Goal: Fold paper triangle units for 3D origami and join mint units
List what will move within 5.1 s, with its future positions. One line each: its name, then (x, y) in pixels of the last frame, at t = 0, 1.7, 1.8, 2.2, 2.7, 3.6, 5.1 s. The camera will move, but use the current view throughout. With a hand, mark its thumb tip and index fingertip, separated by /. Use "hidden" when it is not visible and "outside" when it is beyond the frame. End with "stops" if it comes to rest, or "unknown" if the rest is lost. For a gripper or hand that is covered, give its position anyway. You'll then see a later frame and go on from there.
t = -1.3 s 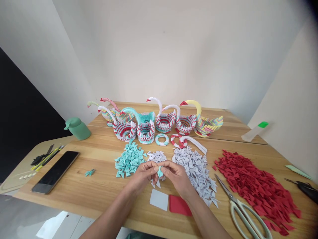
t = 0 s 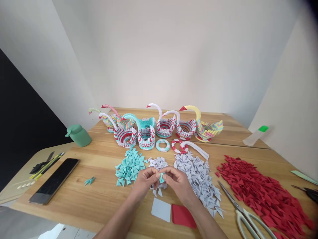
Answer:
mint folded paper unit: (161, 178) (159, 170) (159, 170) (160, 171) (163, 171) (162, 173) (160, 174)
left hand: (161, 173)/(158, 179) (157, 168)/(154, 167) (157, 168)/(155, 167) (160, 172)/(157, 170) (160, 172)/(160, 173) (161, 172)/(161, 178) (160, 169)/(158, 175)

